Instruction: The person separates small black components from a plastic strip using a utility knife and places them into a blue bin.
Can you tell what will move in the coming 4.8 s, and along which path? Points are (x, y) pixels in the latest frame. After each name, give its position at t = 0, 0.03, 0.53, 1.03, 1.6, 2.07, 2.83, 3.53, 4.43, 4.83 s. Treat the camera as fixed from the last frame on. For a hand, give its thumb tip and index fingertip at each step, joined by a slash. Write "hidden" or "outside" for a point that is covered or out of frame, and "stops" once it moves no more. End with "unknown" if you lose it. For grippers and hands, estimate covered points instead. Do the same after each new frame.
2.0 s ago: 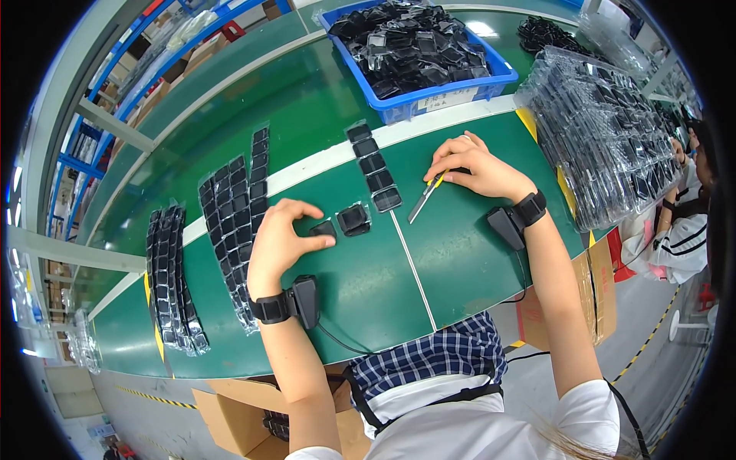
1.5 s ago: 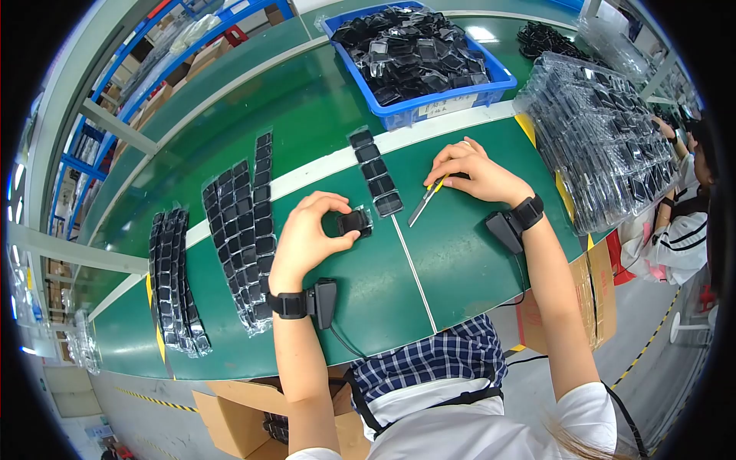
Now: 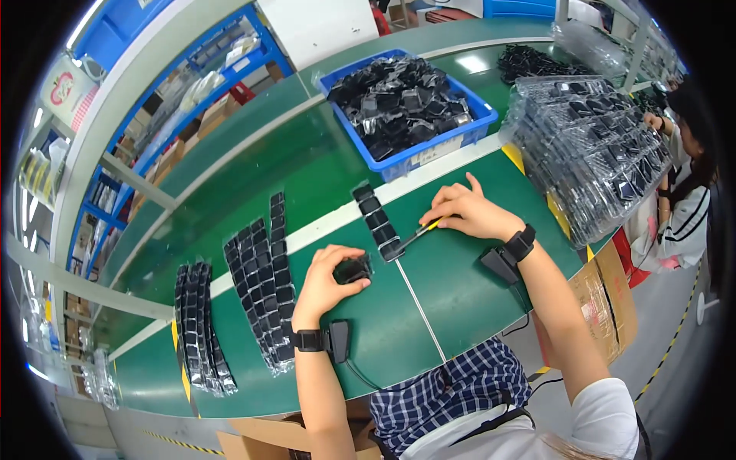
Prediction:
yellow utility knife: (421, 232) (420, 231) (411, 231) (417, 240) (410, 232) (422, 233) (420, 236) (406, 231) (417, 245) (410, 247)
short plastic strip of black components: (377, 222) (377, 222) (379, 222) (381, 221) (382, 223) (381, 228) (383, 229) (382, 228) (389, 235) (389, 236)
black square component in film: (348, 271) (348, 271) (352, 258) (357, 244) stops
left hand: (365, 285)/(361, 253) (364, 285)/(359, 253) (386, 270)/(382, 257) (380, 244)/(379, 235) (389, 248)/(383, 238) (394, 250)/(389, 243) (355, 265)/(354, 256) (384, 265)/(390, 255) (387, 253)/(381, 246) (389, 255)/(382, 247)
right hand: (442, 229)/(426, 225) (441, 228)/(425, 223) (431, 234)/(415, 226) (436, 241)/(416, 237) (421, 231)/(406, 229) (433, 234)/(418, 234) (437, 234)/(420, 223) (429, 228)/(414, 218) (436, 243)/(421, 237) (427, 241)/(411, 239)

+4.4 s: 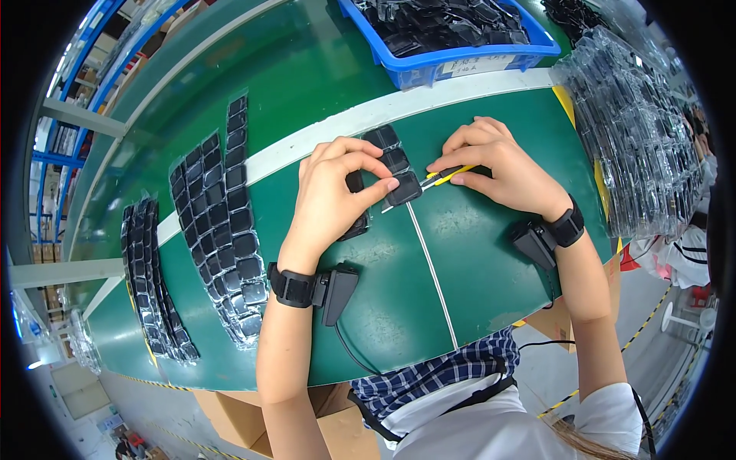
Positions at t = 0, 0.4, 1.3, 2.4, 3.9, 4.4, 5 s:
yellow utility knife: (432, 181) (421, 182) (448, 166) (430, 185) (426, 166) (416, 173) (419, 181)
short plastic strip of black components: (393, 162) (393, 163) (390, 161) (392, 180) (389, 186) (394, 182) (392, 178)
black square component in film: hidden hidden (393, 181) (359, 201) hidden hidden hidden
black square component in film: hidden hidden hidden (399, 194) (349, 210) hidden hidden
black square component in film: hidden hidden hidden hidden (395, 198) (397, 196) (379, 201)
left hand: (389, 187)/(381, 176) (391, 190)/(381, 176) (378, 181)/(370, 173) (384, 195)/(385, 185) (343, 193)/(333, 186) (390, 221)/(388, 204) (391, 202)/(393, 193)
right hand: (458, 182)/(439, 172) (444, 177)/(424, 172) (480, 158)/(459, 153) (455, 186)/(431, 180) (462, 167)/(440, 156) (451, 175)/(426, 160) (449, 178)/(426, 169)

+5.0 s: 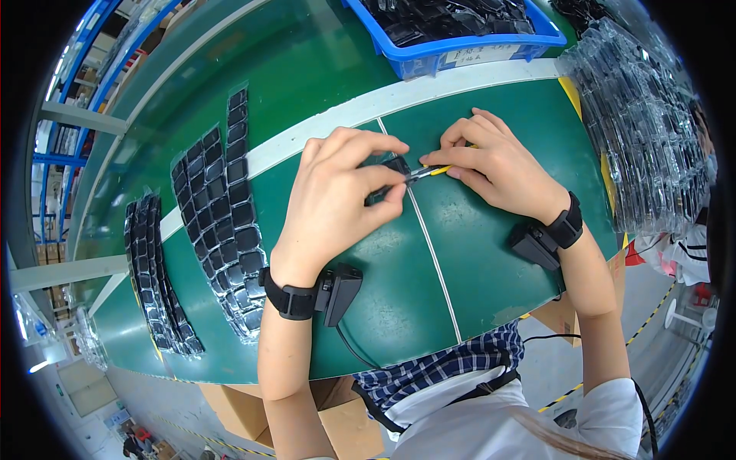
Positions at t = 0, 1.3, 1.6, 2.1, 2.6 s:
yellow utility knife: (423, 172) (465, 173) (461, 175) stops
short plastic strip of black components: (396, 170) (398, 196) (343, 189) (343, 208) (343, 208)
black square component in film: (351, 171) (351, 171) (351, 171) (347, 173) (327, 192)
left hand: (395, 194)/(397, 185) (395, 215)/(389, 192) (334, 214)/(328, 179) (331, 167)/(326, 157) (316, 179)/(308, 174)
right hand: (453, 170)/(430, 160) (494, 160)/(475, 156) (492, 159)/(472, 157) stops

